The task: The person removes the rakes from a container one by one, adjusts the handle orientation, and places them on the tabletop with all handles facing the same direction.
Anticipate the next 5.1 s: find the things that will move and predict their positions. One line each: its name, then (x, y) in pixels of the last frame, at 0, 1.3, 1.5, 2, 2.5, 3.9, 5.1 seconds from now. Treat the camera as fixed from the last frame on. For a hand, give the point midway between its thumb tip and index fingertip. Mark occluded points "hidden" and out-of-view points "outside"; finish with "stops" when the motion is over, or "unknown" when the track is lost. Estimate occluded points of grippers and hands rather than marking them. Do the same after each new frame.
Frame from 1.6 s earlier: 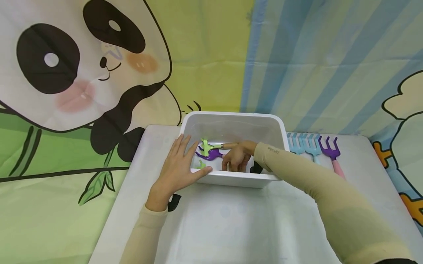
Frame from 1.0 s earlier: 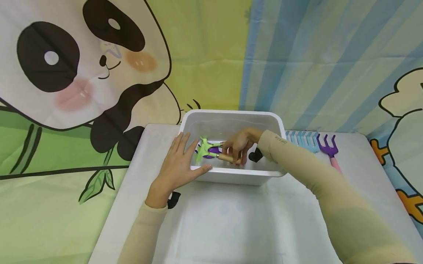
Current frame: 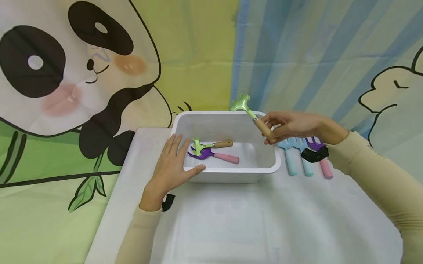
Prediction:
green rake with wooden handle: (254, 119) (309, 188) (307, 193) (302, 195) (300, 194) stops
right hand: (264, 131) (311, 202) (310, 209) (307, 211) (304, 209) (257, 119) (214, 145)

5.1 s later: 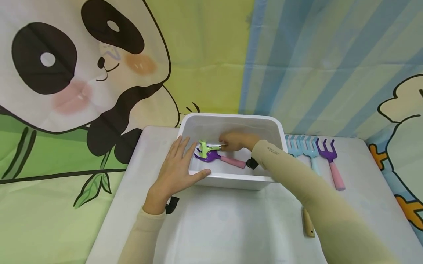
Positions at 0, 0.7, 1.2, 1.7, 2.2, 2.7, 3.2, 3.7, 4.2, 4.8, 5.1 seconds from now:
green rake with wooden handle: (217, 147) (218, 155) (221, 158) (223, 154) (232, 143) (256, 136) (311, 154) (353, 194) (356, 219) (350, 222) (355, 226)
right hand: (221, 148) (223, 159) (230, 162) (231, 158) (238, 148) (257, 140) (298, 154) (335, 190) (343, 220) (338, 222) (337, 222)

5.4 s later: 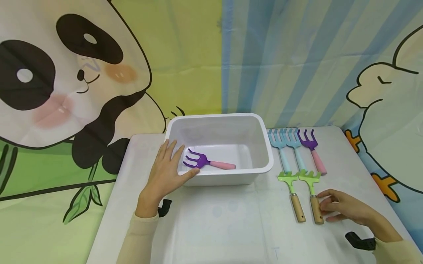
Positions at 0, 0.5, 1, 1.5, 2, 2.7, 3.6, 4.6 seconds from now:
purple rake with pink handle: (210, 163) (210, 163) (210, 163) (210, 163) (210, 163) (208, 162) (208, 163) (225, 141)
right hand: (320, 203) (309, 169) (269, 133) (221, 129) (206, 147) (212, 166) (214, 164) (232, 146)

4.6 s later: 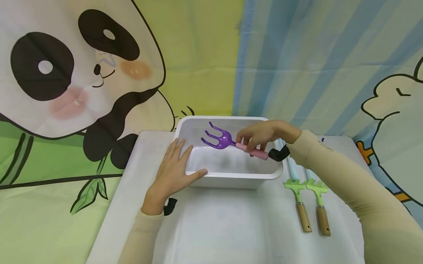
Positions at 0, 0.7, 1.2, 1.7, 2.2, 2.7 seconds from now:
purple rake with pink handle: (235, 144) (280, 149) (319, 168) (347, 195) (358, 214) hidden
right hand: (241, 149) (286, 157) (324, 177) (348, 204) (357, 225) unknown

